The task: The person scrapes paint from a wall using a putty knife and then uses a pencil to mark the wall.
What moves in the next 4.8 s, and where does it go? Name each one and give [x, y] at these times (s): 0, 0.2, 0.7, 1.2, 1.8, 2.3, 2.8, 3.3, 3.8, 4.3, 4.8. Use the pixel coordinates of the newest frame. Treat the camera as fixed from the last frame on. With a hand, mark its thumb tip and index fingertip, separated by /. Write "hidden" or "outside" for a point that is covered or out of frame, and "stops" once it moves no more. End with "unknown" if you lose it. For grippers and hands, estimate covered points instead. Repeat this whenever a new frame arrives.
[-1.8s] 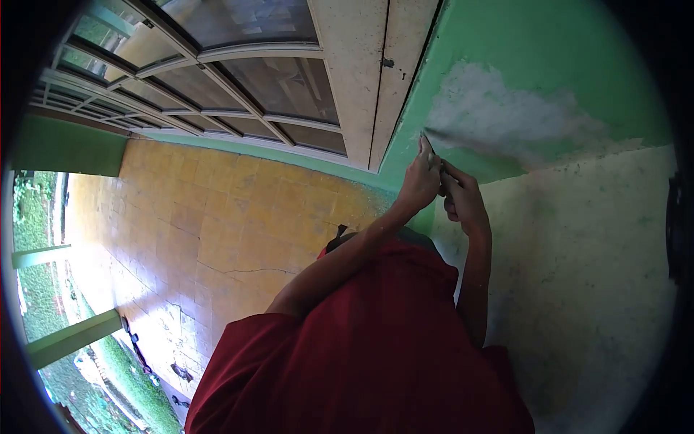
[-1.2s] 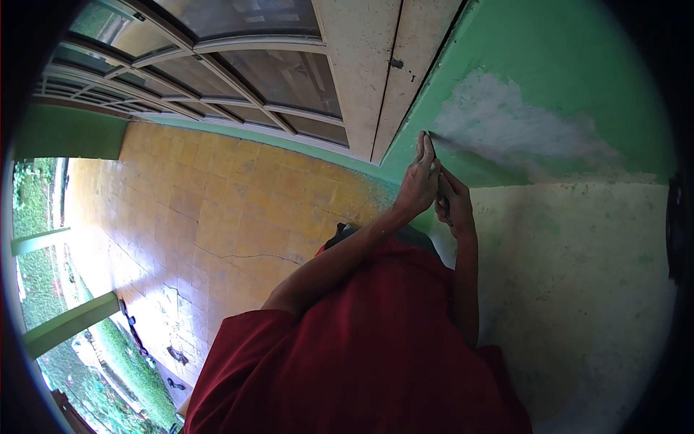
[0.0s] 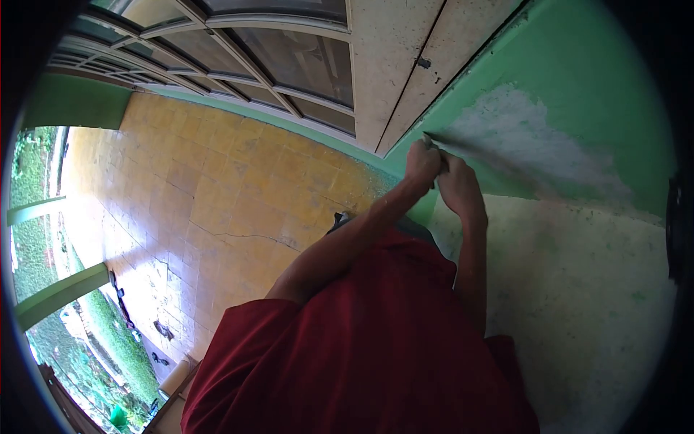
putty knife with dark handle: [439, 157] [445, 155] [444, 156] [448, 161] [443, 159] [436, 158] [432, 155] [431, 149] [423, 147] stops
thin folded gray sandpaper: [427, 143] [435, 141] [433, 141] [437, 141] [431, 142] [425, 143] [419, 139] [415, 132] [405, 133] [406, 136] [400, 133]
left hand: [435, 147]/[437, 153] [433, 148]/[434, 149] [436, 145]/[434, 152] [439, 148]/[442, 149] [434, 144]/[434, 146] [428, 144]/[426, 150] [425, 143]/[431, 142] [428, 142]/[432, 143] [420, 147]/[419, 151] [425, 138]/[429, 141] [419, 143]/[429, 140]
right hand: [442, 166]/[439, 159] [441, 165]/[443, 155] [436, 165]/[437, 155] [441, 167]/[443, 158] [439, 166]/[440, 157] [434, 167]/[433, 157] [427, 171]/[432, 161] [426, 168]/[431, 164] [420, 165]/[424, 163] [420, 166]/[425, 161] [408, 171]/[414, 169]

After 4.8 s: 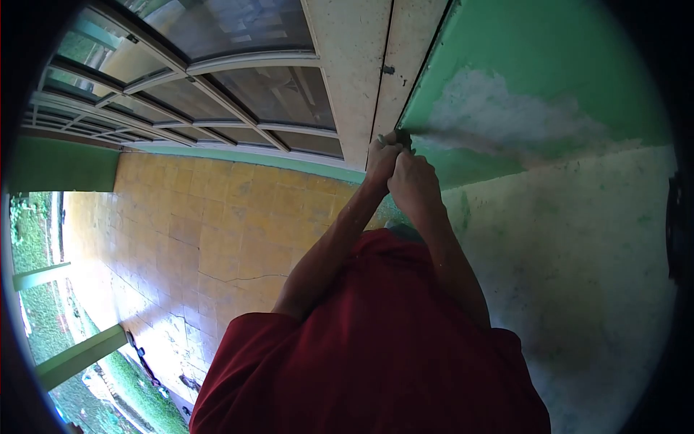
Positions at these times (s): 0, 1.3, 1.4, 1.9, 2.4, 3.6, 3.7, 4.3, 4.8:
putty knife with dark handle: [404, 149] [398, 166] [401, 164] [401, 163] [411, 169] [423, 174] [427, 174] [437, 178] [451, 182]
thin folded gray sandpaper: [384, 140] [379, 140] [381, 138] [383, 140] [392, 140] [407, 149] [410, 147] [420, 153] [435, 151]
left hand: [403, 145]/[412, 140] [393, 151]/[399, 150] [394, 151]/[401, 148] [395, 148]/[403, 142] [403, 150]/[408, 144] [418, 155]/[424, 154] [419, 156]/[425, 154] [429, 159]/[434, 156] [443, 163]/[448, 163]
right hand: [399, 172]/[404, 170] [394, 153]/[392, 149] [397, 155]/[394, 146] [397, 154]/[392, 151] [406, 161]/[403, 150] [422, 169]/[418, 158] [426, 170]/[421, 159] [435, 170]/[431, 160] [452, 172]/[447, 162]

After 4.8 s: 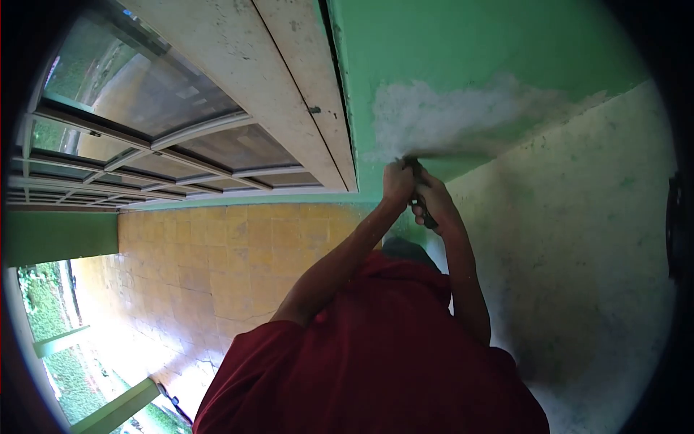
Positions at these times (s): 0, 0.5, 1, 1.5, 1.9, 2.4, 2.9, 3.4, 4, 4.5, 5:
putty knife with dark handle: [419, 190] [401, 190] [408, 186] [394, 179] [395, 179] [397, 183] [394, 182] [390, 182] stops
thin folded gray sandpaper: [398, 162] [383, 171] [386, 189] [374, 172] [376, 172] [376, 174] [372, 170] [368, 170] [370, 169] [367, 169] [362, 187]
left hand: [408, 172]/[415, 169] [393, 176]/[398, 180] [395, 174]/[403, 168] [387, 168]/[394, 165] [389, 170]/[397, 166] [389, 170]/[397, 166] [387, 170]/[396, 165] [382, 170]/[391, 166] [382, 169]/[391, 167] [379, 170]/[389, 166] [372, 174]/[377, 173]
right hand: [413, 182]/[407, 172] [396, 186]/[394, 187] [412, 200]/[412, 173] [391, 197]/[396, 181] [391, 199]/[395, 189] [393, 198]/[397, 186] [391, 194]/[393, 186] [386, 193]/[388, 188] [385, 190]/[386, 183] [384, 189]/[385, 187] [390, 196]/[384, 181]

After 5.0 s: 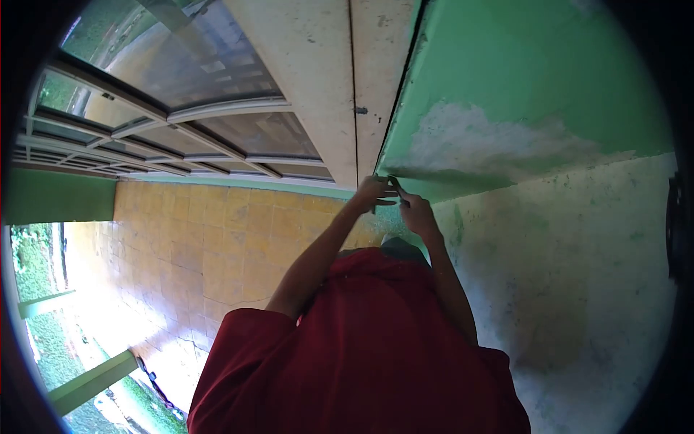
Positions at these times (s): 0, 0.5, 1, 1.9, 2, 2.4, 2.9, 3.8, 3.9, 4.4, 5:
putty knife with dark handle: [402, 194] [432, 275] [430, 219] [392, 209] [398, 209] [403, 216] [424, 230] [433, 241] [431, 237] [426, 238] [440, 221]
thin folded gray sandpaper: [375, 191] [301, 287] [344, 220] [378, 203] [380, 204] [372, 206] [387, 161] [433, 173] [386, 173] [394, 175] [397, 196]
left hand: [388, 179]/[392, 178] [301, 289]/[299, 288] [343, 228]/[345, 214] [385, 196]/[394, 203] [390, 200]/[395, 208] [381, 208]/[374, 212] [388, 164]/[390, 168] [430, 176]/[431, 177] [387, 173]/[388, 174] [399, 176]/[400, 178] [397, 190]/[399, 192]
right hand: [404, 204]/[399, 189] [427, 277]/[428, 268] [423, 220]/[425, 198] [385, 220]/[388, 216] [386, 219]/[390, 216] [389, 224]/[395, 219] [414, 236]/[416, 235] [424, 243]/[427, 244] [423, 241]/[426, 242] [418, 242]/[424, 246] [439, 233]/[438, 217]

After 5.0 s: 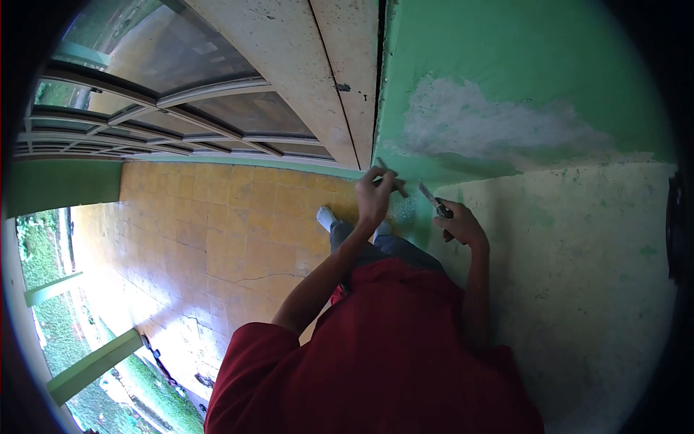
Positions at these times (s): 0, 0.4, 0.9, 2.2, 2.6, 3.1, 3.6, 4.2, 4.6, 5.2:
putty knife with dark handle: [439, 207] [426, 179] [424, 178] [426, 181] [426, 182] [409, 181] [411, 181] [411, 176] [422, 179] [416, 178]
thin folded gray sandpaper: [393, 179] [382, 173] [410, 171] [412, 160] [410, 158] [392, 155] [397, 158] stops
left hand: [392, 173]/[395, 175] [382, 179]/[382, 176] [416, 172]/[400, 145] [420, 165]/[393, 141] [418, 164]/[392, 141] [400, 158]/[379, 138] [406, 163]/[380, 142] [404, 163]/[379, 141] [412, 164]/[386, 139] [409, 162]/[386, 141]
right hand: [436, 220]/[437, 203] [427, 196]/[425, 169] [422, 194]/[418, 170] [422, 187]/[421, 166] [420, 188]/[418, 168] [402, 185]/[399, 167] [404, 185]/[401, 168] [406, 181]/[404, 165] [417, 188]/[416, 167] [410, 190]/[407, 171]

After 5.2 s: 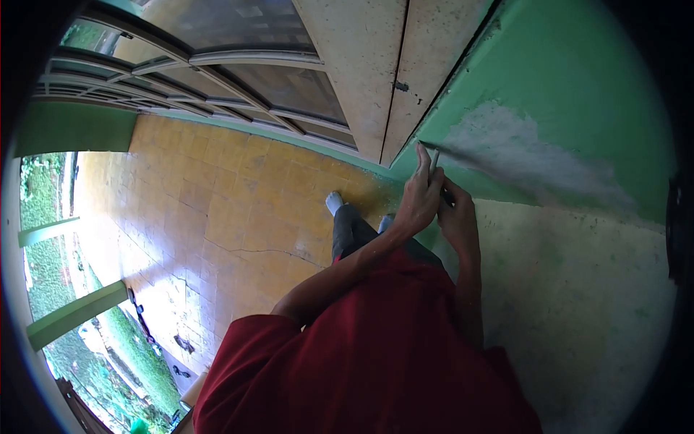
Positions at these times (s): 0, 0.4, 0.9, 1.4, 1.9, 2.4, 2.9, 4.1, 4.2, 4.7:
thin folded gray sandpaper: [434, 164] [444, 168] [430, 162] [432, 163] [441, 169] [429, 163] [442, 168] [430, 164] [421, 159] [413, 153]
left hand: [441, 173]/[421, 146] [451, 174]/[431, 144] [439, 172]/[417, 146] [438, 172]/[419, 145] [448, 178]/[429, 150] [432, 173]/[414, 145] [444, 177]/[429, 146] [435, 169]/[417, 144] [428, 166]/[419, 147] [419, 153]/[427, 153]
right hand: [435, 201]/[436, 181] [448, 200]/[452, 179] [434, 197]/[435, 177] [440, 198]/[441, 172] [444, 204]/[445, 179] [431, 195]/[433, 172] [439, 202]/[445, 179] [435, 197]/[440, 170] [432, 195]/[437, 167] [436, 192]/[435, 180]

